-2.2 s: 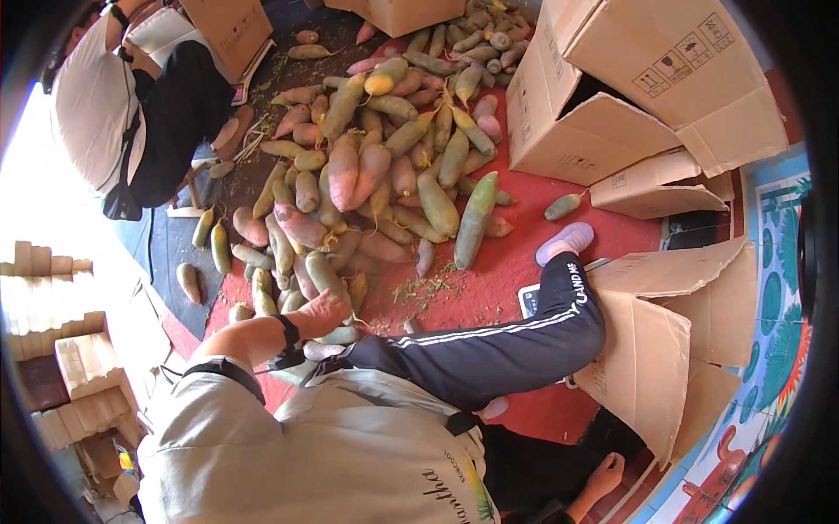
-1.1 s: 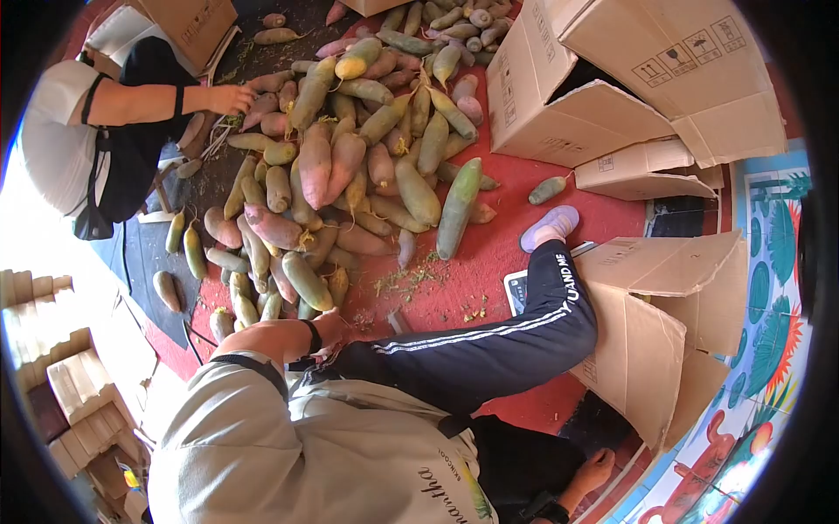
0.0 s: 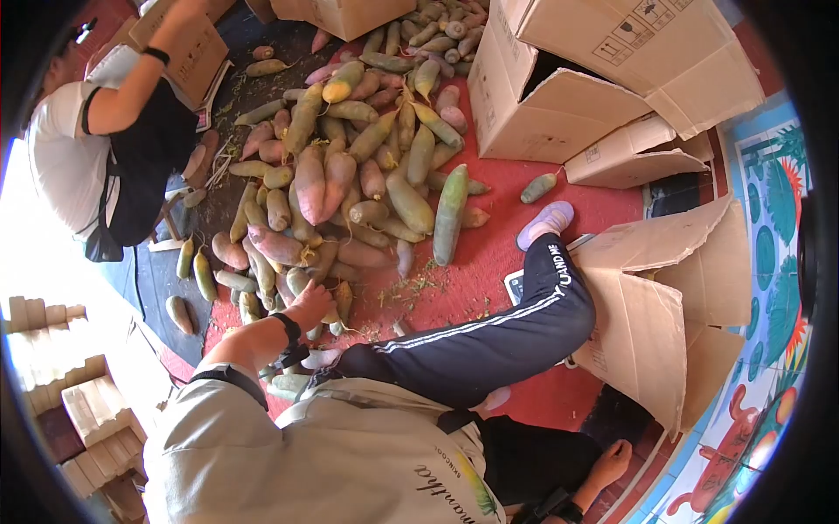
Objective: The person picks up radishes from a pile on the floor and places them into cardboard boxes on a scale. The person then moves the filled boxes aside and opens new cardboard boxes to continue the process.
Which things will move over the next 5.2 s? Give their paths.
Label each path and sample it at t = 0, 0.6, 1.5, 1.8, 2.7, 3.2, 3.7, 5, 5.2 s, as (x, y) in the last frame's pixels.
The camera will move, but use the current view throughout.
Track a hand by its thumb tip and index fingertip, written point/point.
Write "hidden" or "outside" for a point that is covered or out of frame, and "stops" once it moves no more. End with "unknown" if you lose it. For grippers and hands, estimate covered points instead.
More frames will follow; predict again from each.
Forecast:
left hand: (319, 316)/(329, 305) (356, 276)/(370, 262) (432, 241)/(450, 223) (448, 244)/(472, 225) (539, 267)/(563, 246) (573, 250)/(603, 232) (575, 264)/(601, 245) (577, 272)/(604, 257) (578, 272)/(603, 257)
right hand: (621, 441)/(622, 441) (622, 439)/(621, 439) outside outside outside (617, 515)/(623, 512) outside outside outside

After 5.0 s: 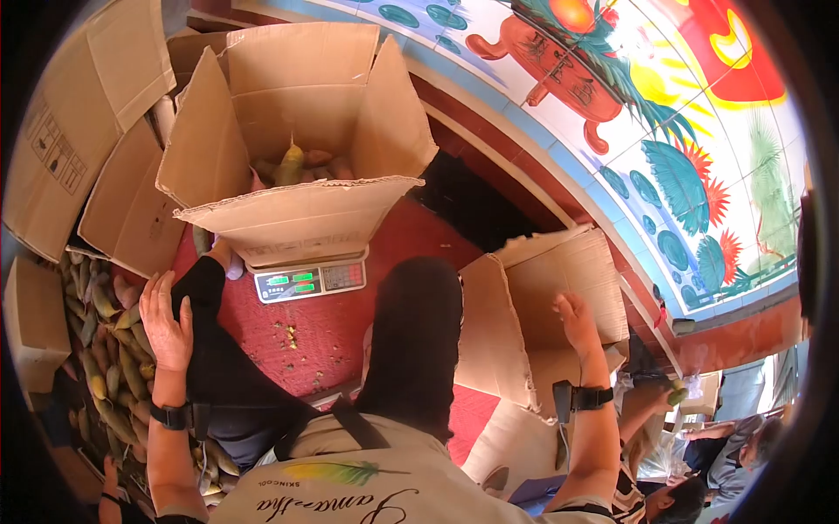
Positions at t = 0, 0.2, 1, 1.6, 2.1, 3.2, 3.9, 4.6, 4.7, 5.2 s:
empty open cardboard box: (540, 321) (543, 319) (540, 303) (584, 278) (756, 137) hidden hidden hidden hidden hidden
right hand: (558, 298)/(554, 294) (570, 328)/(577, 320) (587, 365)/(584, 353) unknown

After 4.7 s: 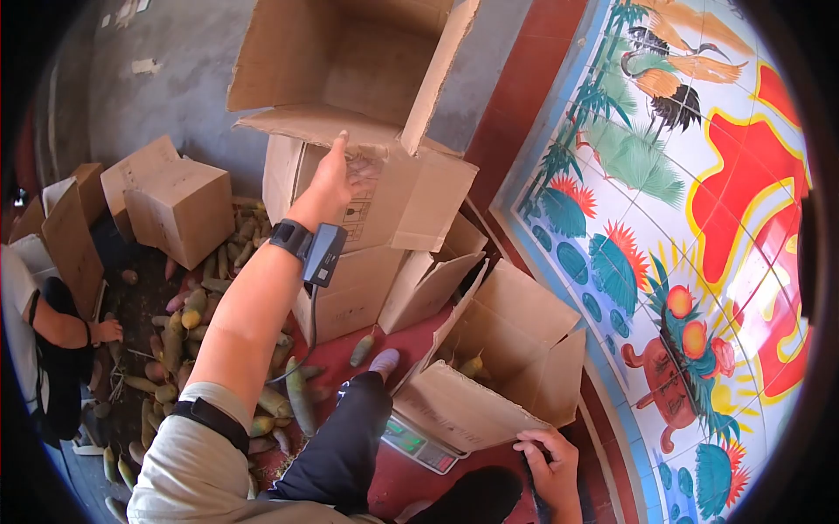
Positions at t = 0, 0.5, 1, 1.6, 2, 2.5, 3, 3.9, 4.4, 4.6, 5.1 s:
empty open cardboard box: (357, 65) (367, 77) (364, 91) (464, 135) stops
left hand: (346, 131)/(355, 151) (373, 151)/(380, 162) (382, 173)/(382, 191) (374, 199)/(379, 210) (334, 371)/(335, 379) (294, 367)/(300, 364) (305, 363)/(310, 355) (391, 344)/(394, 340) (453, 302)/(438, 306) (456, 305)/(440, 304) (446, 316)/(437, 318)
right hand: (526, 446)/(525, 437) (526, 446)/(525, 438) (530, 447)/(526, 440) (529, 455)/(525, 447) (518, 467)/(515, 461) (521, 475)/(515, 470) (516, 477)/(511, 472) (579, 454)/(569, 454) (570, 382)/(570, 394) (566, 383)/(568, 394) (562, 398)/(559, 406)

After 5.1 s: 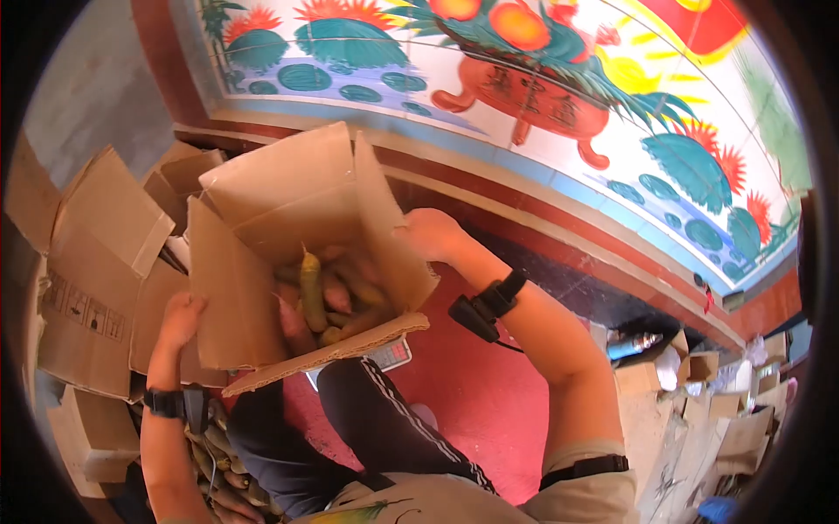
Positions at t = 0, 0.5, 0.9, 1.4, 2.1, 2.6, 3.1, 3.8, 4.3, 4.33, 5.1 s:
open cardboard box of radishes: (312, 265) (336, 284) (479, 333) (582, 411) (612, 408) (623, 409) (613, 404) (610, 420) (636, 413) (640, 414) hidden
left hand: (204, 297)/(208, 302) (200, 337)/(204, 352) (310, 322)/(310, 330) (504, 407)/(492, 415) (280, 377)/(280, 374) (286, 397)/(278, 390) (290, 397)/(280, 391) (290, 394)/(281, 393) (291, 392)/(282, 391) (290, 392)/(282, 391) (285, 403)/(275, 405)
right hand: (396, 234)/(409, 238) (464, 306)/(473, 308) (582, 393)/(577, 395) (638, 446)/(641, 450) (673, 387)/(682, 388) (528, 320)/(531, 323) (533, 377)/(532, 375) (542, 386)/(546, 375) (552, 454)/(553, 444) (553, 458)/(554, 449) (521, 373)/(522, 365)

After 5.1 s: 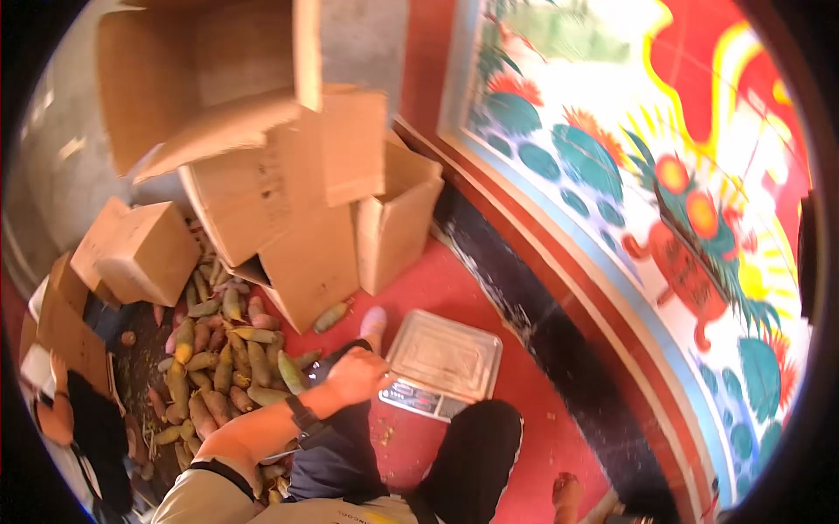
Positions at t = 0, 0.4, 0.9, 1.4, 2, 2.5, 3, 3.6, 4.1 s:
empty open cardboard box: (210, 79) (210, 79) (210, 79) (218, 43) (222, 12) (251, 20) (532, 172) (502, 286) (474, 304)
left hand: (396, 379)/(381, 375) (342, 326)/(336, 319) (120, 137)/(88, 140) (129, 123)/(125, 129) (80, 108)/(87, 123) unknown
right hand: (553, 482)/(558, 477) (489, 396)/(492, 389) (493, 396)/(495, 391) (494, 396)/(498, 395) (497, 396)/(500, 394) (598, 299)/(592, 264) (676, 384)/(673, 367) (627, 359)/(625, 350) (593, 345)/(588, 344)

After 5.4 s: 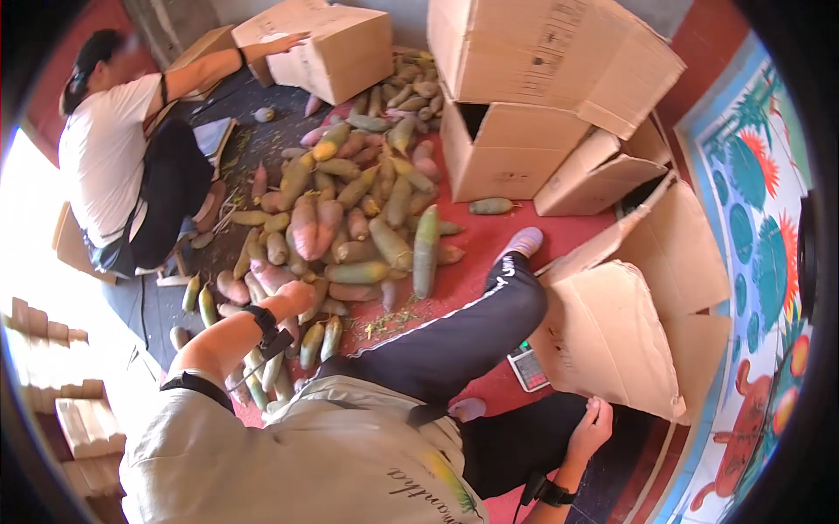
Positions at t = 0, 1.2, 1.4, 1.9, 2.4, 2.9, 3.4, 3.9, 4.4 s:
small pinkish radish: hidden hidden hidden hidden hidden (305, 386) (330, 301) (322, 238) (344, 290)
left hand: (310, 299)/(305, 300) (311, 396)/(329, 391) (320, 397)/(333, 388) (324, 385)/(329, 380) (300, 375)/(298, 377) (296, 381)/(294, 381) (307, 296)/(303, 295) (263, 276)/(260, 273) (273, 368)/(266, 363)

